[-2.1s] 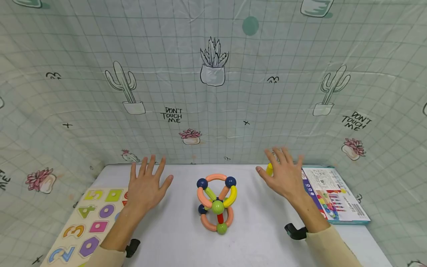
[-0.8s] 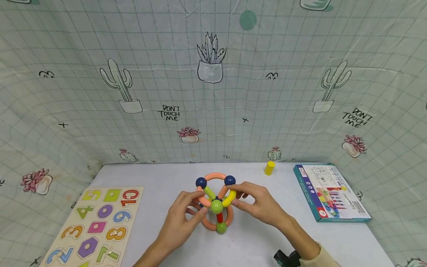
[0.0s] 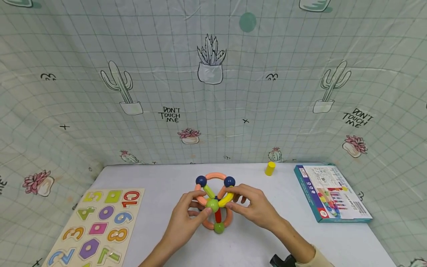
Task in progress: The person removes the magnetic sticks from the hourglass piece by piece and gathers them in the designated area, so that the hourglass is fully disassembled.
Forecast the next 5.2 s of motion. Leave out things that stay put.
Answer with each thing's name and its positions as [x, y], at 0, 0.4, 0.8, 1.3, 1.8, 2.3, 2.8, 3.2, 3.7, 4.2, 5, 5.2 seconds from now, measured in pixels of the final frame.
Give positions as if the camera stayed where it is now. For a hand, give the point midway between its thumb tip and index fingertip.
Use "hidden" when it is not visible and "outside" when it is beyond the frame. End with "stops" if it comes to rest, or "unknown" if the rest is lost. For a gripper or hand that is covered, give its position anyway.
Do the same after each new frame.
yellow curved magnetic stick: [228, 198] [228, 196] [227, 197] [228, 197] [229, 197] [229, 198] [231, 201] [231, 202] [231, 201] [233, 204] [236, 204] [237, 204]
left hand: [212, 199] [211, 197] [204, 191] [205, 191] [206, 191] [206, 191] [206, 191] [205, 189] [206, 187] stops

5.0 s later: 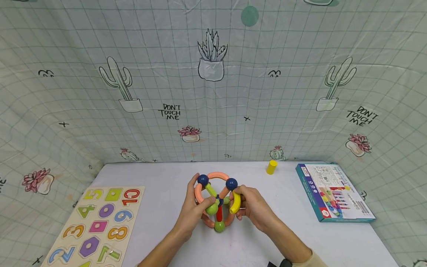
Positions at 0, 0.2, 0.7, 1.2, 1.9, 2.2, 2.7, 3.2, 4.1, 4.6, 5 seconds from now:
yellow curved magnetic stick: [237, 203] [237, 203] [238, 203] [240, 203] [240, 205] [239, 210] [252, 217] [255, 218] [256, 218] [256, 218] [256, 222]
right hand: [234, 193] [234, 193] [234, 193] [234, 193] [236, 191] [239, 196] [246, 205] [248, 205] [250, 209] [249, 206] [241, 184]

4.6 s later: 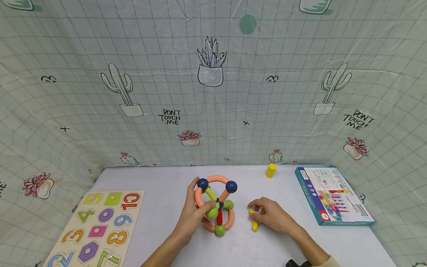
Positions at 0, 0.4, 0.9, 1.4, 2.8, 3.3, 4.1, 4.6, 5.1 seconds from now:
left hand: [208, 187] [208, 183] [209, 180] [209, 179] stops
right hand: [249, 209] [241, 187] [227, 185] stops

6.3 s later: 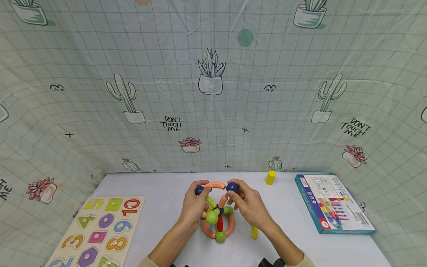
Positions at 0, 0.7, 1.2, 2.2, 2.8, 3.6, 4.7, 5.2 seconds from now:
dark blue magnetic ball: [232, 188] [232, 188] [239, 186] [243, 198] [242, 199] hidden hidden hidden
right hand: [229, 187] [228, 187] [236, 184] [242, 197] [239, 190] [221, 206] [221, 204] [223, 200]

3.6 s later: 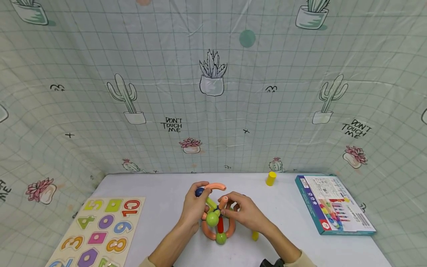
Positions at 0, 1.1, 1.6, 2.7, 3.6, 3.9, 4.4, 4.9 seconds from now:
short straight pink magnetic stick: [223, 202] [224, 201] [226, 197] [261, 200] stops
right hand: [222, 207] [222, 205] [223, 201] [262, 201] [265, 199] [264, 200] [264, 197] [242, 185]

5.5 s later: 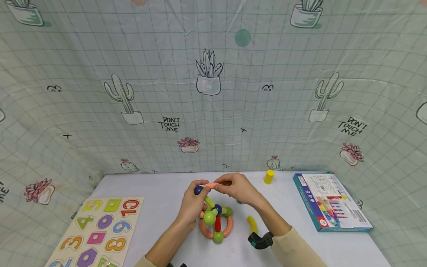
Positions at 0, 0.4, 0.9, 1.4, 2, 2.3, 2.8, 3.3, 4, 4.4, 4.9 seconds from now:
pink curved magnetic stick: [213, 185] [214, 185] [215, 184] [224, 175] [237, 185] [250, 200] [261, 214] [260, 224] [259, 227] [260, 232] hidden
left hand: [210, 183] [210, 184] [210, 184] [209, 183] [210, 184] [210, 184] [210, 184] [210, 184] [205, 191] [208, 188] [204, 185]
right hand: [215, 185] [215, 186] [215, 185] [222, 177] [235, 185] [249, 200] [262, 214] [259, 219] [258, 218] [244, 202] [212, 188]

